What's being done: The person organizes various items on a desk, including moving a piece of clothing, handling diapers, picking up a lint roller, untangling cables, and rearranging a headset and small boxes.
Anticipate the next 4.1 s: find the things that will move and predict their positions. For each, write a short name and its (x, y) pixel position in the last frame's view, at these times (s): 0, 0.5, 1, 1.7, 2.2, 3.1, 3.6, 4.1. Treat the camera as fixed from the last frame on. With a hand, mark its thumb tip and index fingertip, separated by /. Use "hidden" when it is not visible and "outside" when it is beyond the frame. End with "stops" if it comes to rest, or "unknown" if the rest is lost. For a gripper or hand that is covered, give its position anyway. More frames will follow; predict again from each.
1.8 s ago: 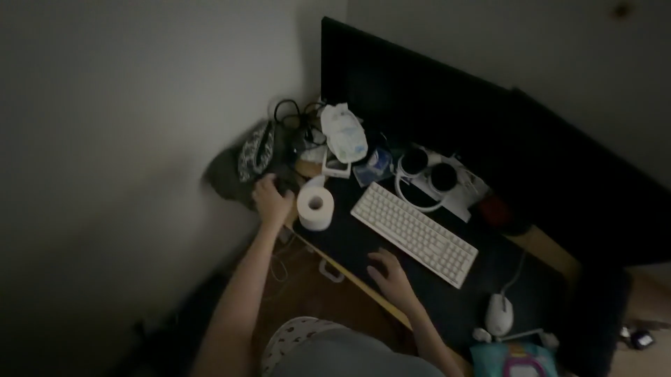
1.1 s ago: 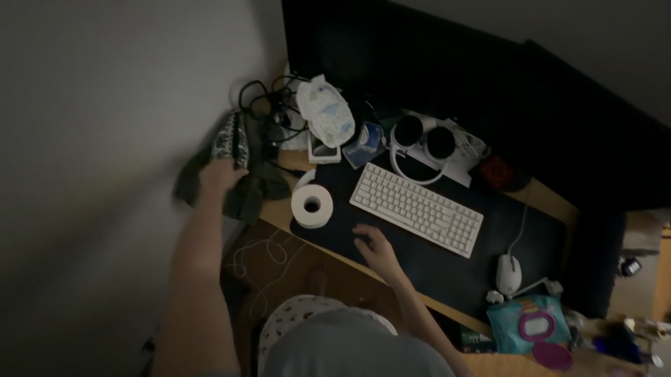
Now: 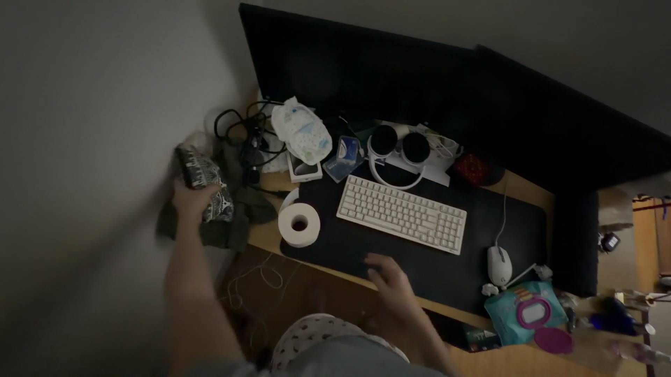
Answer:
black-and-white patterned zip pouch: (206, 182) (351, 221) (459, 297) (456, 289) (441, 282) (430, 269) (419, 273) (435, 280)
dark green garment: (225, 209) (225, 209) (225, 209) (225, 209) (225, 209) (221, 206) (185, 198) (288, 134)
left hand: (219, 185)/(188, 176) (351, 242)/(343, 197) (435, 303)/(468, 279) (432, 295)/(459, 270) (413, 273)/(413, 241) (219, 220)/(210, 208) (154, 191)/(143, 192) (246, 156)/(248, 121)
right hand: (370, 272)/(367, 260) (397, 250)/(400, 222) (475, 292)/(464, 284) (458, 283)/(493, 293) (447, 272)/(448, 266) (421, 276)/(428, 248) (407, 292)/(408, 249) (419, 217)/(433, 186)

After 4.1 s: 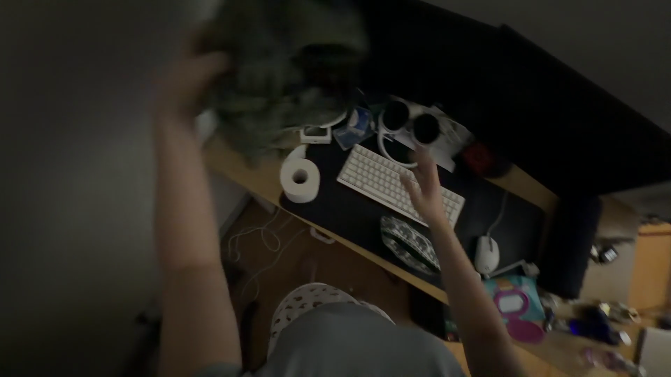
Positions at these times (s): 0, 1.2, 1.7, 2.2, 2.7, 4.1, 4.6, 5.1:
dark green garment: (285, 68) outside outside stops
white printed diaper: (316, 88) (316, 88) (316, 88) (316, 88) (316, 88) (273, 71) (323, 132) (341, 164)
left hand: (240, 72)/(246, 40) outside (447, 323)/(452, 323) (437, 295)/(436, 293) (364, 223)/(369, 215) (266, 72)/(264, 74) (263, 114)/(261, 115) (258, 113)/(261, 106)
right hand: (402, 176)/(420, 148) outside outside (455, 277)/(463, 261) (414, 244)/(409, 235) (301, 141)/(309, 127) (330, 131)/(334, 140) (351, 163)/(353, 168)

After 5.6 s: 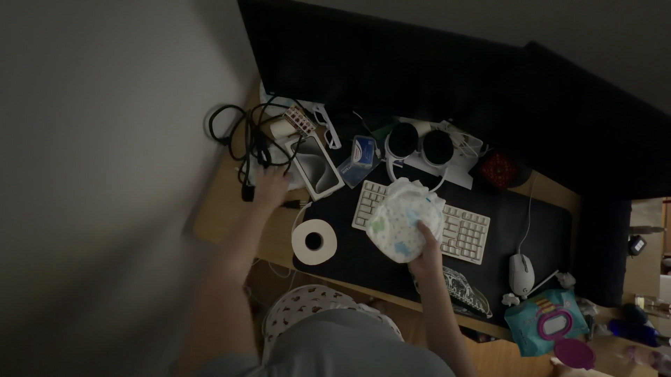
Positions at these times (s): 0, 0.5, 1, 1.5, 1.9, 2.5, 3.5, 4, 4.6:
white printed diaper: (405, 221) (406, 222) (375, 261) (370, 266) stops
empty cardboard tube: (284, 127) (288, 114) (306, 118) (381, 187) (426, 201) (514, 257) (533, 260) (544, 257) (555, 257)
pill blister pack: (300, 119) (304, 117) (342, 136) (390, 159) (446, 205) (532, 277) (554, 278) stops
left hand: (282, 181)/(289, 173) (303, 127)/(288, 96) (311, 130)/(298, 109) (384, 172)/(389, 170) (430, 214)/(419, 184) (517, 280)/(523, 236) (556, 280)/(536, 260) (561, 285)/(568, 263) (449, 229)/(453, 222)
right hand: (421, 224)/(418, 222) (419, 226)/(418, 227) (382, 263)/(389, 248) (416, 191)/(431, 174) (457, 273)/(463, 277) (562, 311)/(566, 296) outside/(535, 373) outside (503, 318)/(493, 309)

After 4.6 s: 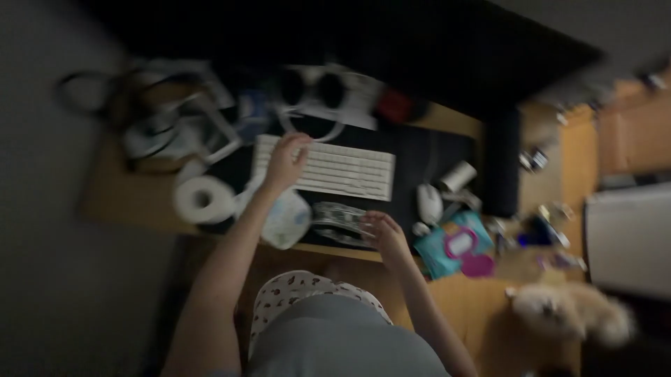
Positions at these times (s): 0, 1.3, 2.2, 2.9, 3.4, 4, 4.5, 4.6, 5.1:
white printed diaper: (168, 71) (154, 88) (137, 83) (165, 84) (239, 97) (316, 147) (313, 146) (313, 144) (315, 149)
tangled black power cable: (121, 105) (121, 105) (121, 105) (121, 105) (121, 105) (121, 130) (110, 130) (103, 126) (111, 129)
left hand: (307, 148)/(310, 140) (119, 79)/(114, 79) (101, 93)/(102, 92) (152, 105)/(150, 104) (144, 147)/(138, 137) (134, 157)/(123, 152) (124, 152)/(112, 146) (126, 160)/(104, 143) (124, 162)/(128, 163)
right hand: (377, 220)/(370, 215) (242, 163)/(241, 163) (241, 163)/(236, 160) (199, 104)/(205, 95) (223, 102)/(228, 98) (304, 145)/(304, 142) (303, 143)/(304, 142) (302, 142)/(303, 140) (302, 149)/(307, 149)

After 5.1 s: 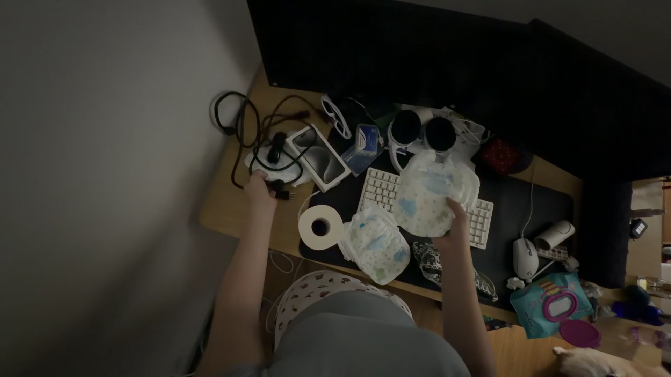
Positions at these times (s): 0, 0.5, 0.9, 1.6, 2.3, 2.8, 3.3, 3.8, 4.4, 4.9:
white printed diaper: (375, 244) (375, 244) (375, 244) (375, 244) (375, 244) (375, 244) (375, 244) (375, 244) (373, 248) (415, 203)
white printed diaper: (435, 193) (402, 197) (403, 191) (400, 193) (396, 205) (387, 212) (372, 210) (382, 217) (289, 129) (346, 209)
white printed diaper: (278, 165) (278, 165) (278, 165) (278, 165) (277, 176) (284, 162) (372, 137) (415, 203) (344, 146) (372, 206)
left hand: (264, 172)/(266, 173) (263, 176)/(245, 165) (250, 183)/(245, 178) (245, 149)/(250, 145) (258, 177)/(254, 175) (247, 158)/(246, 147) (314, 169)/(326, 149) (392, 251)/(399, 211) (302, 162)/(297, 146) (368, 207)/(355, 194)
right hand: (449, 200)/(443, 197) (416, 198)/(414, 196) (417, 195)/(415, 193) (416, 195)/(412, 194) (411, 210)/(409, 202) (400, 220)/(393, 212) (397, 221)/(382, 214) (412, 219)/(411, 205) (382, 262)/(404, 243) (425, 227)/(420, 211)

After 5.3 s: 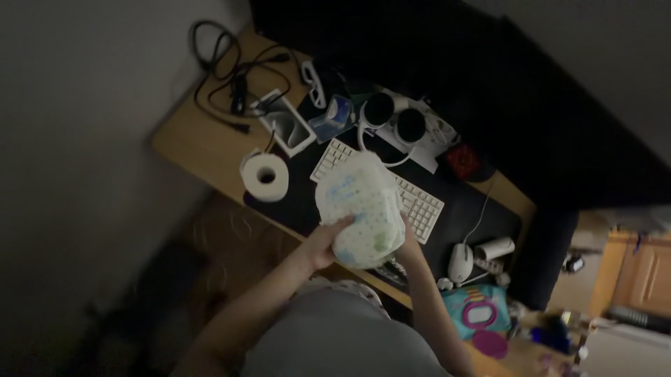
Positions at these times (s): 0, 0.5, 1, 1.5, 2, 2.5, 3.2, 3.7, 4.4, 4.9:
white printed diaper: (361, 209) (303, 285) (276, 357) outside outside outside (206, 376) outside outside outside
white toilet paper roll: (265, 177) (265, 177) (257, 170) (287, 340) (311, 337) (328, 326) (323, 326) (294, 353) outside outside
left hand: (349, 216)/(358, 214) (306, 302)/(301, 288) outside/(267, 369) outside outside outside outside/(207, 375) outside outside outside
right hand: (375, 225)/(379, 209) (324, 221)/(317, 210) (256, 191)/(254, 159) (305, 358)/(298, 329) (322, 361)/(324, 327) (336, 350)/(340, 319) (334, 351)/(335, 320) (310, 374)/(301, 341) outside outside

